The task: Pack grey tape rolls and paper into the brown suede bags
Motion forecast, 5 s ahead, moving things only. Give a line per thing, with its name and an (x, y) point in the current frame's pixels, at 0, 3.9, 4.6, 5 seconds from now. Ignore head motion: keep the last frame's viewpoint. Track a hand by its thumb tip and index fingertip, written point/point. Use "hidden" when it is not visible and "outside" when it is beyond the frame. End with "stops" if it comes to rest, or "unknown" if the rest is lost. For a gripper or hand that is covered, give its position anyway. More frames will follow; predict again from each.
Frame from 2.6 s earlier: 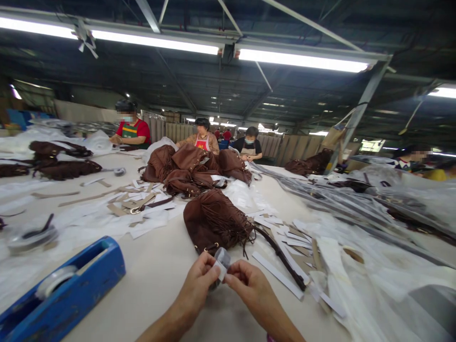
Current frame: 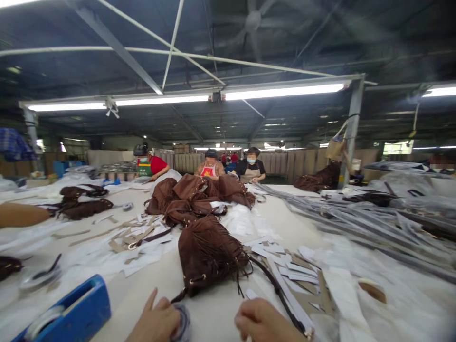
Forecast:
left hand: outside/(172, 338) (250, 322)/(257, 308) outside outside
right hand: (238, 316)/(244, 332) outside outside outside

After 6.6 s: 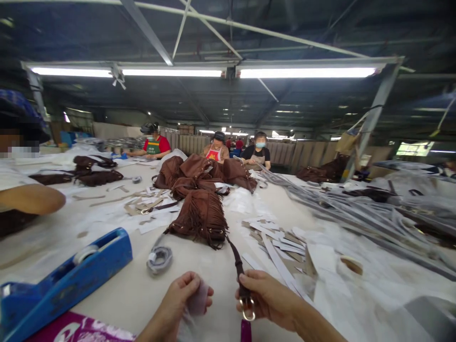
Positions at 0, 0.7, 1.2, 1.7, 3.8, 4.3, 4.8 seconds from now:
brown bag strap with buckle: (244, 293) (224, 269) (233, 282) (231, 293) (215, 290) (209, 294) (214, 294)
translucent white paper sleeve: (197, 302) (184, 309) (197, 283) (209, 306) hidden (198, 332) outside
left hand: (204, 275)/(199, 287) (193, 280)/(183, 294) (201, 289)/(200, 286) (211, 310)/(209, 287) unknown
right hand: (236, 281)/(241, 285) (219, 277)/(220, 265) (230, 292)/(227, 276) (219, 287)/(220, 293) (219, 308)/(204, 299) (212, 299)/(206, 303) (219, 291)/(212, 293)

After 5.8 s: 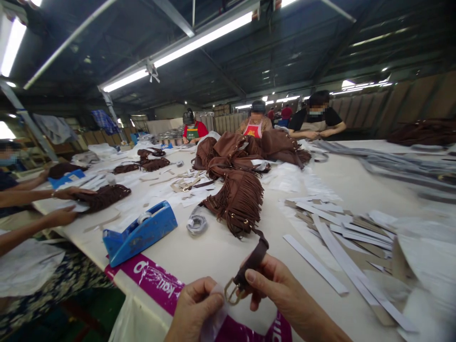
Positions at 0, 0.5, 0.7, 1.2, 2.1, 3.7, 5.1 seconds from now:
brown bag strap with buckle: (246, 272) (247, 270) (247, 269) (250, 267) (255, 266) (266, 264) (260, 261)
translucent white paper sleeve: (215, 315) (219, 313) (220, 312) (228, 307) (242, 304) (260, 283) (254, 281)
left hand: (223, 294)/(216, 303) (224, 294)/(219, 303) (226, 294)/(221, 302) (231, 290)/(233, 301) (241, 285)/(231, 255) (268, 248)/(272, 266) (259, 265)/(265, 264)
right hand: (245, 271)/(240, 275) (243, 271)/(241, 275) (245, 269)/(242, 274) (242, 275)/(241, 275) (251, 282)/(249, 274) (270, 282)/(269, 291) (267, 264)/(271, 270)

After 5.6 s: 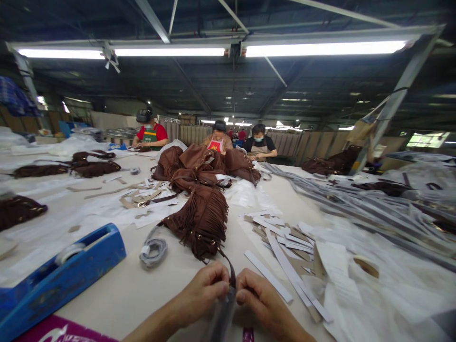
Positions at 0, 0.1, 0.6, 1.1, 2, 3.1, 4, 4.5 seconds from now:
brown bag strap with buckle: (231, 293) (232, 293) (234, 289) (225, 283) (228, 286) (221, 284) (223, 292) (215, 292)
translucent white paper sleeve: (224, 316) (224, 316) (232, 308) (223, 303) (226, 311) (216, 297) (215, 310) (208, 302)
left hand: (229, 292)/(225, 291) (231, 287)/(225, 286) (233, 282)/(225, 282) (224, 300)/(223, 310) (234, 288)/(231, 295) (226, 289)/(212, 258) (220, 317)/(217, 309) (213, 309)/(207, 304)
right hand: (238, 291)/(246, 301) (238, 290)/(245, 301) (230, 268)/(237, 267) (224, 264)/(232, 264) (230, 275)/(226, 251) (229, 285)/(231, 285) (228, 288)/(225, 277) (223, 298)/(216, 295)

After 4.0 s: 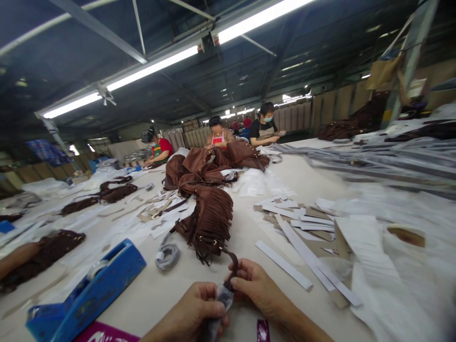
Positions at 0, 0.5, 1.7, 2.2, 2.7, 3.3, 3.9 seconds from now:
translucent white paper sleeve: (220, 306) (216, 299) (222, 295) (222, 293) (222, 293) (222, 294) (218, 298)
left hand: (225, 312)/(225, 305) (221, 305)/(216, 301) (228, 300)/(221, 303) (224, 304)/(221, 301) (226, 303)/(223, 298) (225, 305)/(223, 299) (225, 303)/(222, 295)
right hand: (230, 284)/(230, 273) (231, 293)/(223, 292) (232, 290)/(230, 285) (237, 273)/(234, 279) (233, 270)/(235, 277) (233, 282)/(232, 284) (239, 262)/(242, 275)

